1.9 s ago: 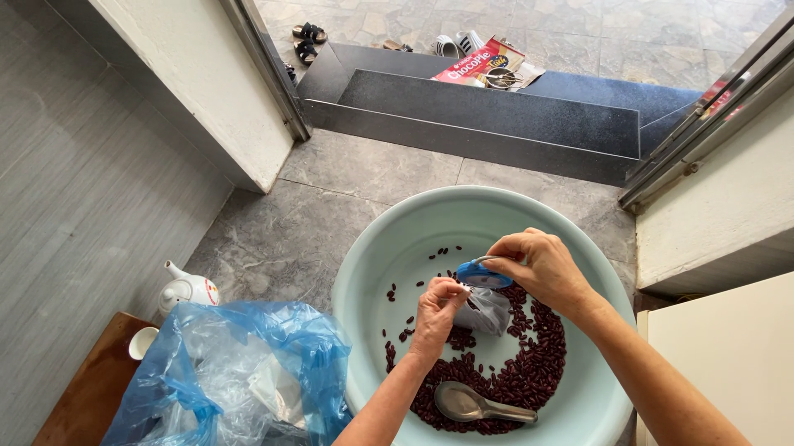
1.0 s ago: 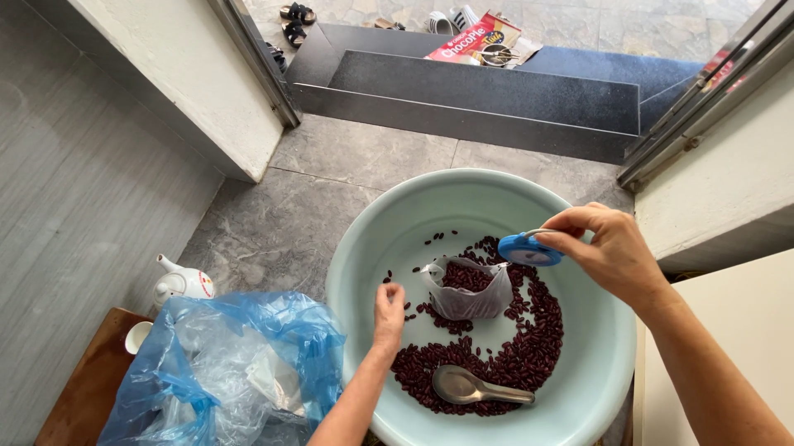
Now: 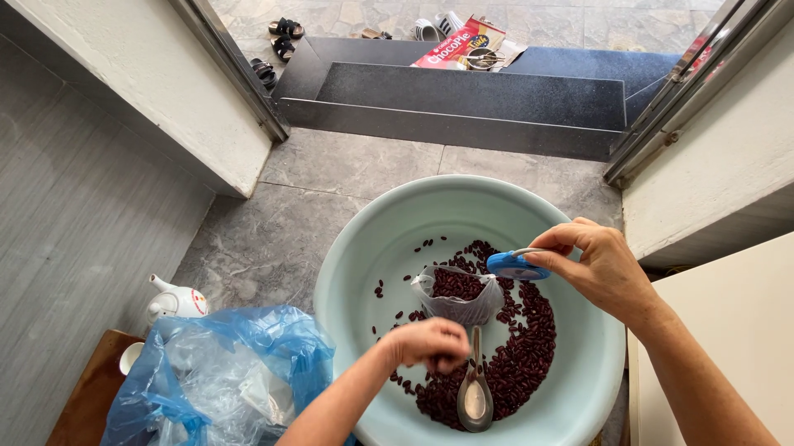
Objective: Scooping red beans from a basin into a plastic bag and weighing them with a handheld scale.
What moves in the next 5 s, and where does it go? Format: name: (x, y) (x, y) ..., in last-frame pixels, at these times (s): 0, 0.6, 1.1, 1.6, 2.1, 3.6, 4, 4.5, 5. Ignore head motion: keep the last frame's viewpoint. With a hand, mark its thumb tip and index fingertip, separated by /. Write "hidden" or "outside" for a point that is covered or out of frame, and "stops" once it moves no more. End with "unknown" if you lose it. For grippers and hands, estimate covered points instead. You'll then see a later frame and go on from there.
blue handheld dial scale: (516, 265) (518, 270) (510, 275) (511, 273) (510, 277) (470, 275) (458, 277) (463, 274) (454, 243)
small clear plastic bag of red beans: (458, 295) (479, 303) (469, 307) (469, 307) (469, 307) (448, 319) (435, 335) (439, 332) (327, 390)
metal scoop spoon: (475, 388) (475, 388) (475, 388) (502, 391) (457, 399) stops
left hand: (465, 353)/(461, 355) (479, 294)/(476, 288) (528, 408)/(531, 375) (503, 412)/(497, 417) (468, 279)/(472, 291) (443, 288)/(456, 275) (455, 295)/(443, 249) (457, 294)/(427, 242) (435, 286)/(430, 253)
right hand: (530, 261)/(533, 256) (531, 265)/(533, 259) (521, 274)/(522, 265) (521, 268)/(521, 262) (519, 273)/(520, 266) (468, 264)/(477, 261) (458, 271)/(467, 266) (459, 258)/(465, 251) (454, 214)/(454, 203)

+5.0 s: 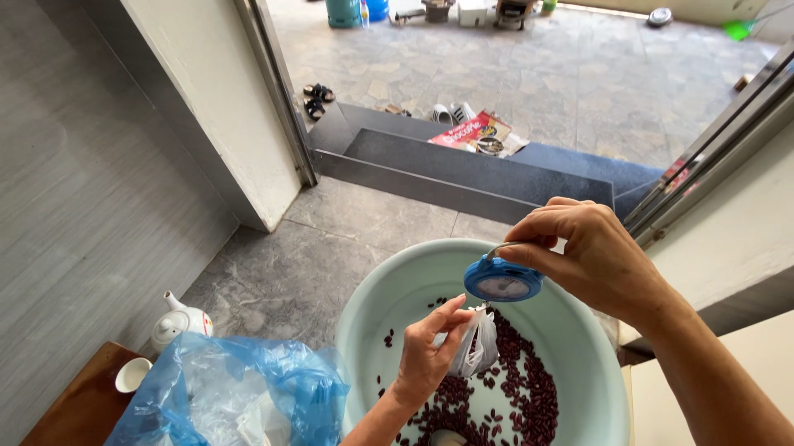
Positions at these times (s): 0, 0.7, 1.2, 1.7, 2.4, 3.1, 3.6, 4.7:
blue handheld dial scale: (502, 280) (513, 239) (525, 222) (549, 210) (553, 211) (529, 286) (533, 329) (531, 333)
small clear plastic bag of red beans: (474, 344) (464, 344) (472, 323) (485, 306) (494, 300) (503, 331) (521, 343) (554, 350)
left hand: (464, 325)/(463, 294) (441, 324)/(441, 298) (437, 328)/(438, 306) (438, 332)/(437, 310) (443, 334)/(446, 315) (458, 345)/(460, 333) (456, 416)/(456, 379) (498, 345)/(503, 351)
right hand: (506, 256)/(505, 248) (514, 200)/(515, 197) (527, 183)/(529, 181) (552, 171)/(554, 170) (558, 172)/(560, 172) (530, 265)/(532, 261) (533, 315)/(536, 310) (534, 329)/(536, 324)

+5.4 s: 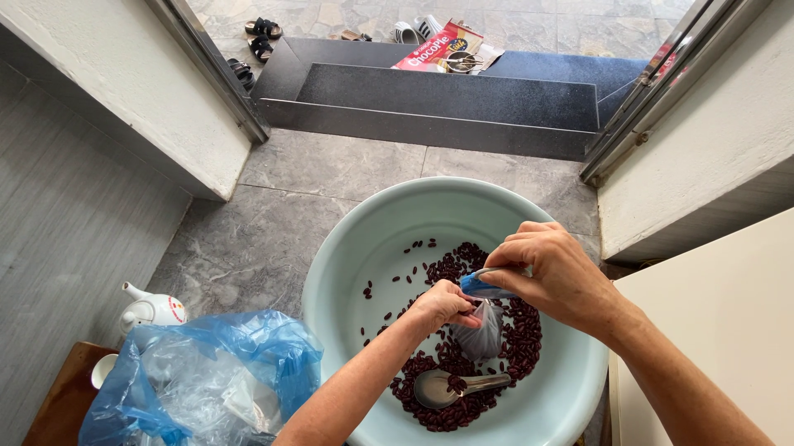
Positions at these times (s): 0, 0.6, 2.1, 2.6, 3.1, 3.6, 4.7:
blue handheld dial scale: (484, 285) (474, 281) (478, 254) (472, 271) (477, 270) (479, 249) (475, 248)
small clear plastic bag of red beans: (479, 332) (473, 315) (465, 305) (470, 320) stops
left hand: (472, 306)/(476, 307) (460, 295)/(464, 289) (484, 297)/(460, 261) (478, 293)/(469, 276) (465, 293)/(458, 288) (464, 290)/(465, 276) (464, 290)/(465, 285)
right hand: (484, 280)/(488, 274) (480, 280)/(485, 274) (476, 241)/(479, 232) (471, 259)/(476, 253) (476, 255)/(480, 253) (478, 214)/(475, 214) (470, 211)/(471, 211)

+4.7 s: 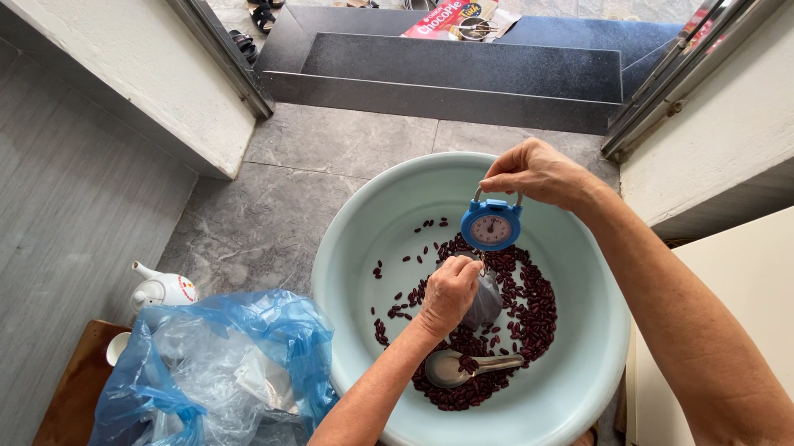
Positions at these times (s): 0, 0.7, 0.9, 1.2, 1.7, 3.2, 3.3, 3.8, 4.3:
blue handheld dial scale: (490, 225) (499, 259) (504, 232) (490, 268) (490, 278) stops
small clear plastic bag of red beans: (483, 301) (473, 301) (468, 298) (467, 349) (462, 352) (450, 361) (450, 361) (451, 360) (447, 353)
left hand: (477, 269)/(478, 265) (462, 279)/(464, 291) (468, 303)/(469, 315) (466, 321)/(469, 332) (461, 332)/(464, 330) (448, 330)/(451, 343) (446, 330)/(448, 343) (442, 330)/(442, 339) (436, 328)/(437, 335)
right hand: (485, 187)/(485, 187) (501, 227)/(501, 230) (512, 217)/(512, 222) (517, 256)/(514, 259) (470, 346)/(468, 326) (451, 340)/(447, 332) (452, 338)/(451, 334) (447, 333)/(451, 338) (460, 317)/(467, 325)

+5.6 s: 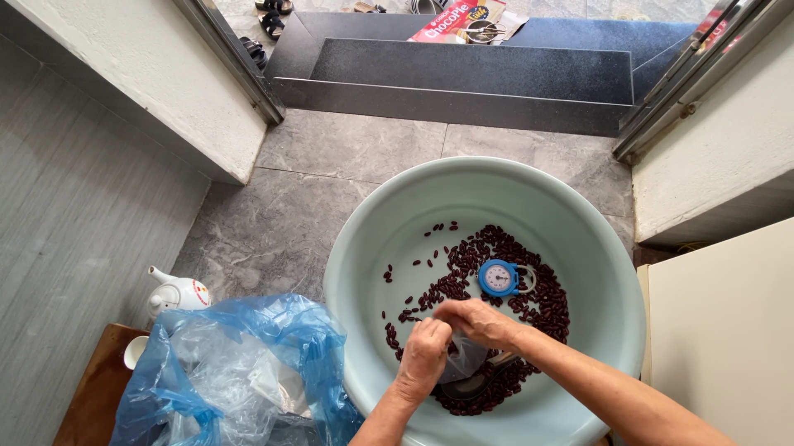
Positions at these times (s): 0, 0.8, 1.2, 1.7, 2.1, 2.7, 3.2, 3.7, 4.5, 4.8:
small clear plastic bag of red beans: (462, 357) (455, 329) (455, 322) (454, 326) (459, 352) (460, 339) (459, 345) (451, 332) (464, 354) (462, 353)
left hand: (444, 337)/(446, 337) (435, 321)/(427, 327) (421, 324)/(416, 330) (439, 304)/(438, 318) (456, 312)/(450, 315) (449, 317)/(451, 327) (455, 325)/(457, 332) (455, 335)/(457, 330) (451, 328)/(452, 321) (450, 326)/(447, 318)
right hand: (448, 324)/(438, 315) (484, 306)/(490, 308) (501, 301)/(501, 306) (469, 327)/(475, 327) (447, 326)/(447, 323) (464, 319)/(465, 315) (443, 322)/(447, 311) (462, 341)/(467, 346) (455, 327)/(452, 325) (457, 324)/(453, 324)

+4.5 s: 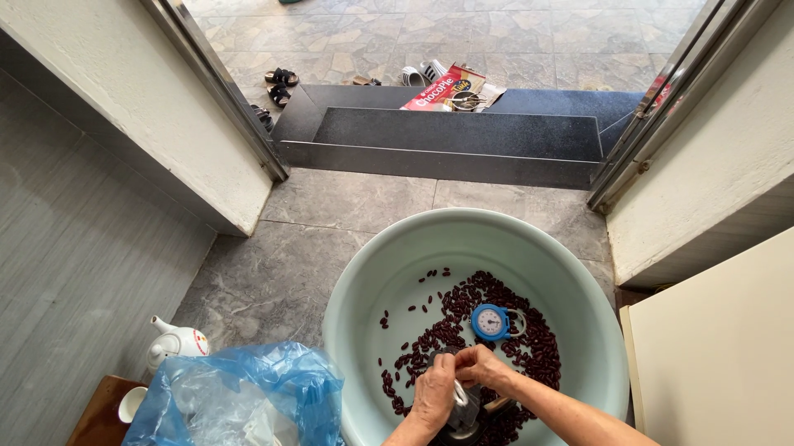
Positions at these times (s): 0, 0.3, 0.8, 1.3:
small clear plastic bag of red beans: (463, 403) (461, 401) (454, 383) (455, 397)
left hand: (449, 375)/(449, 367) (448, 373)/(444, 364) (448, 405)/(447, 404) (440, 400)/(436, 396)
right hand: (452, 374)/(450, 372) (455, 371)/(451, 371) (467, 377)/(467, 373) (461, 378)/(464, 390)

